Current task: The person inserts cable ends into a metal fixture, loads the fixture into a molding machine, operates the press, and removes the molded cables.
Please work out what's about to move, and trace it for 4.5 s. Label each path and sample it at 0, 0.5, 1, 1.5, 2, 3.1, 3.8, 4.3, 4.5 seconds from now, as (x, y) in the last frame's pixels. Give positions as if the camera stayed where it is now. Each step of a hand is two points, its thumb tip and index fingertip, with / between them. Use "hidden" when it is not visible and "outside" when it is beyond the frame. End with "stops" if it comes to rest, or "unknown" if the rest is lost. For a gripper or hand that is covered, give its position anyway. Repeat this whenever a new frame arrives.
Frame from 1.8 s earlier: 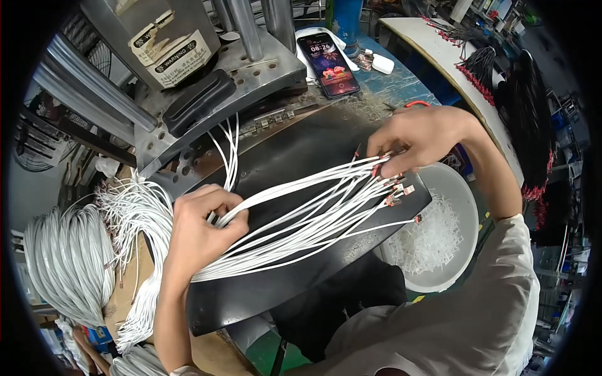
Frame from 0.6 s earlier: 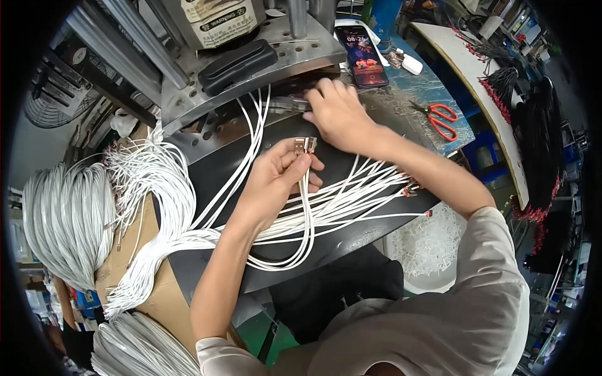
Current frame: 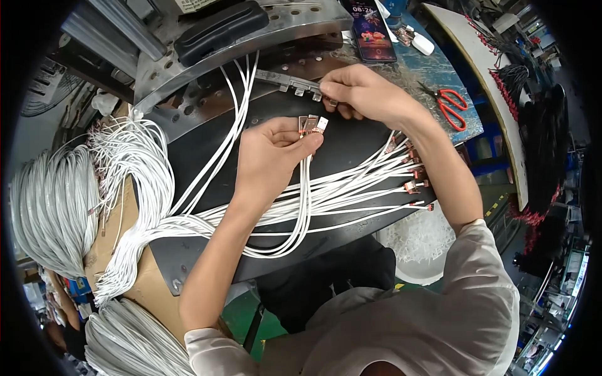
metal fixture bar: (296, 84) (292, 100) (294, 88) (288, 108) (296, 108) (308, 114) (307, 101) (307, 101) (315, 99)
metal fixture bar: hidden hidden hidden hidden hidden (233, 27) (261, 53) (278, 69) (301, 67)
bunch of four white USB cables: (304, 221) (302, 223) (304, 221) (310, 223) (312, 221) (321, 216) (318, 186) (318, 186) (327, 170)
translucent plastic sprue: hidden hidden hidden hidden hidden hidden hidden (285, 70) (444, 189)
left hand: (321, 136)/(314, 127) (318, 135)/(307, 130) (318, 136)/(308, 129) (320, 139)/(308, 133) (310, 132)/(310, 134) (300, 140)/(298, 144) (259, 66)/(247, 77) (115, 142)/(105, 134) (349, 179)/(334, 152)
right hand: (321, 88)/(323, 95) (319, 104)/(310, 115) (324, 100)/(309, 107) (319, 116)/(311, 113) (320, 129)/(313, 112) (330, 129)/(321, 113) (265, 21)/(268, 9) (316, 73)/(312, 68) (368, 94)/(367, 89)

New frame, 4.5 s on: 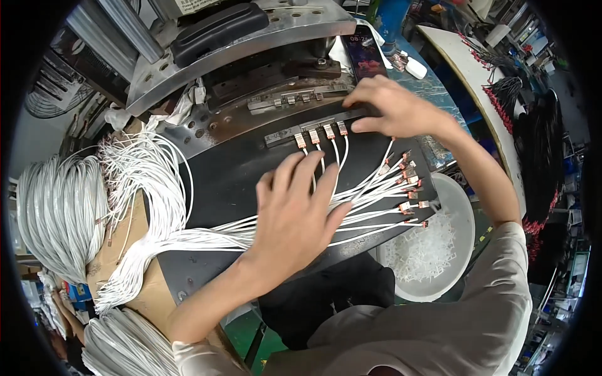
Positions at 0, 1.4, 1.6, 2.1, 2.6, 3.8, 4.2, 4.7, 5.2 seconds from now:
metal fixture bar: (312, 127) (240, 56) stops
metal fixture bar: (296, 97) (296, 97) (296, 97) (296, 97) (296, 97) (296, 97) (296, 97) (290, 104) (308, 109)
bunch of four white USB cables: (325, 193) (247, 167) stops
bunch of four white USB cables: hidden hidden hidden hidden hidden (305, 125) (343, 203) (312, 249) (322, 241)
left hand: (343, 200)/(329, 175) (308, 225)/(294, 197) (275, 314)/(281, 310) (251, 291)/(254, 287) (317, 261)/(315, 245) (228, 158)/(227, 154) (415, 163)/(413, 167) (316, 159)/(320, 152) (326, 159)/(320, 157)
right hand: (361, 121)/(360, 116) (406, 285)/(362, 264) (378, 274)/(366, 263) (399, 233)/(375, 228) (346, 349)/(318, 337) (393, 148)/(389, 146) (401, 73)/(371, 91) (309, 112)/(315, 93) (327, 111)/(321, 123)

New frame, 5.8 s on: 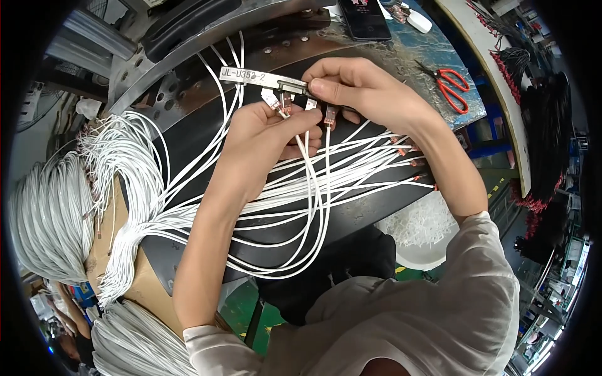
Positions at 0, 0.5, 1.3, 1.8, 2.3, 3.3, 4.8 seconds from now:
metal fixture bar: (277, 83) (291, 68) (282, 92) (307, 87) (306, 82) stops
bunch of four white USB cables: (216, 143) (216, 143) (216, 143) (216, 143) (233, 129) hidden hidden
bunch of four white USB cables: (316, 226) (314, 221) (317, 222) (338, 202) (336, 187) (336, 187) (254, 142)
left hand: (315, 112)/(314, 118) (304, 116)/(307, 118) (305, 110)/(307, 121) (301, 121)/(289, 139) (261, 54)/(240, 54) (252, 152)/(236, 127) (248, 63)/(225, 52)
right hand: (311, 84)/(307, 92) (324, 103)/(313, 82) (318, 118)/(306, 90) (338, 97)/(323, 78) outside (361, 64)/(353, 54) (249, 36)/(247, 14)

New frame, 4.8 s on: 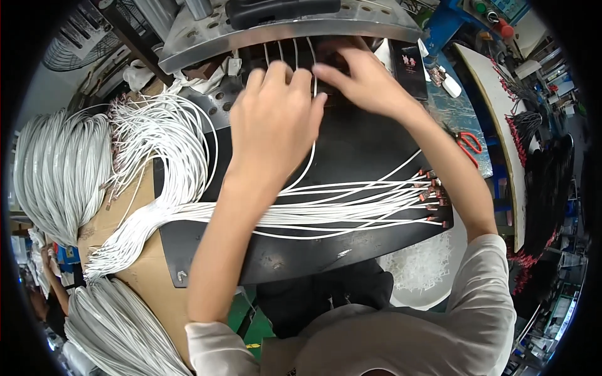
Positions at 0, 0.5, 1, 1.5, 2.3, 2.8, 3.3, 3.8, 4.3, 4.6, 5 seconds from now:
metal fixture bar: (348, 92) (348, 92) (348, 92) (348, 92) (348, 92) (348, 92) (347, 90) (341, 106) (350, 102) (338, 110) (347, 109)
bunch of four white USB cables: (303, 164) (237, 149) stops
bunch of four white USB cables: hidden hidden hidden hidden (328, 152) (374, 161) (337, 244) (339, 232) (337, 239) stops
left hand: (322, 95)/(304, 78) (247, 280)/(258, 279) (241, 279)/(249, 273) (337, 187)/(364, 167) (268, 182)/(265, 167) (321, 173)/(327, 177) (365, 163)/(367, 161) (355, 156)/(350, 154) (348, 153)/(345, 160) (348, 147)/(346, 154) (340, 142)/(343, 154)
right hand: (320, 69)/(321, 48) (404, 248)/(389, 237) (399, 243)/(374, 234) (339, 332)/(319, 316) (377, 198)/(373, 166) (448, 154)/(430, 147) (361, 102)/(373, 78) (352, 111)/(348, 126) (362, 115)/(355, 124) (353, 126)/(347, 125) (356, 137)/(353, 125)

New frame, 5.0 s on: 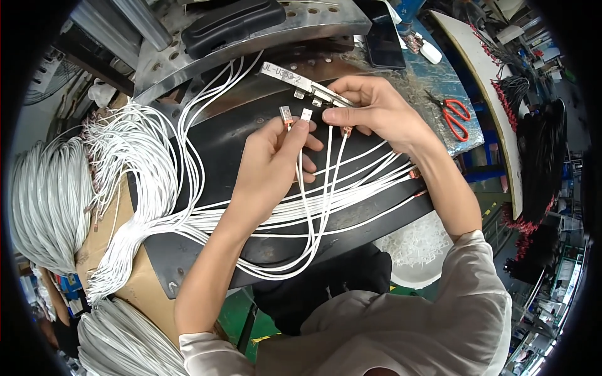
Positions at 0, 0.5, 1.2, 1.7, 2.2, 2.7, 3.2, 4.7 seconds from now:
metal fixture bar: (309, 86) (314, 100) (312, 107) (319, 107) stops
metal fixture bar: hidden hidden hidden hidden hidden (284, 64) (300, 67) (300, 67)
bunch of four white USB cables: (190, 158) (190, 158) (190, 158) (181, 154) (193, 122) (191, 143) hidden hidden
bunch of four white USB cables: (317, 230) (327, 226) (334, 214) (336, 208) stops
translucent plastic sprue: hidden hidden hidden hidden hidden (287, 61) (435, 170) hidden
left hand: (308, 124)/(315, 136) (320, 148)/(318, 146) (288, 127)/(278, 136) (268, 95)/(264, 90) (263, 61)/(262, 59) (215, 158)/(208, 162) (280, 206)/(268, 174) (327, 219)/(299, 168)
right hand: (325, 116)/(322, 104) (330, 124)/(324, 105) (340, 113)/(329, 90) (319, 46)/(314, 35) (282, 6)/outside (332, 44)/(333, 36) (390, 116)/(385, 109) (364, 209)/(328, 162)

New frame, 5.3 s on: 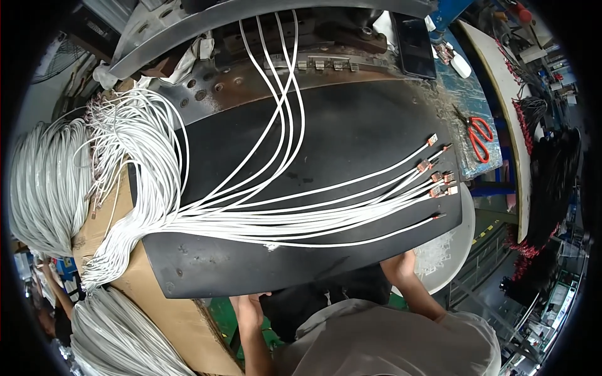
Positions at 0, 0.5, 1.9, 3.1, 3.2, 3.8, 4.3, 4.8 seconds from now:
metal fixture bar: (325, 65) (325, 65) (325, 65) (335, 97) (354, 105) (351, 92) (355, 89) (366, 87)
bunch of four white USB cables: hidden hidden (353, 151) (329, 228) (337, 232) (341, 232) (343, 232) (336, 238)
left hand: (243, 280)/(251, 273) (279, 301)/(283, 293) (277, 173)/(266, 166) (357, 145)/(360, 134) (366, 152)/(366, 142) (372, 152)/(369, 143) (368, 142)/(364, 138) (359, 138)/(356, 145)
right hand: (405, 239)/(386, 227) (363, 265)/(347, 260) (402, 176)/(404, 170) (351, 120)/(363, 94) (373, 120)/(382, 105) (369, 102)/(355, 113) (376, 103)/(361, 109) (373, 119)/(366, 106)

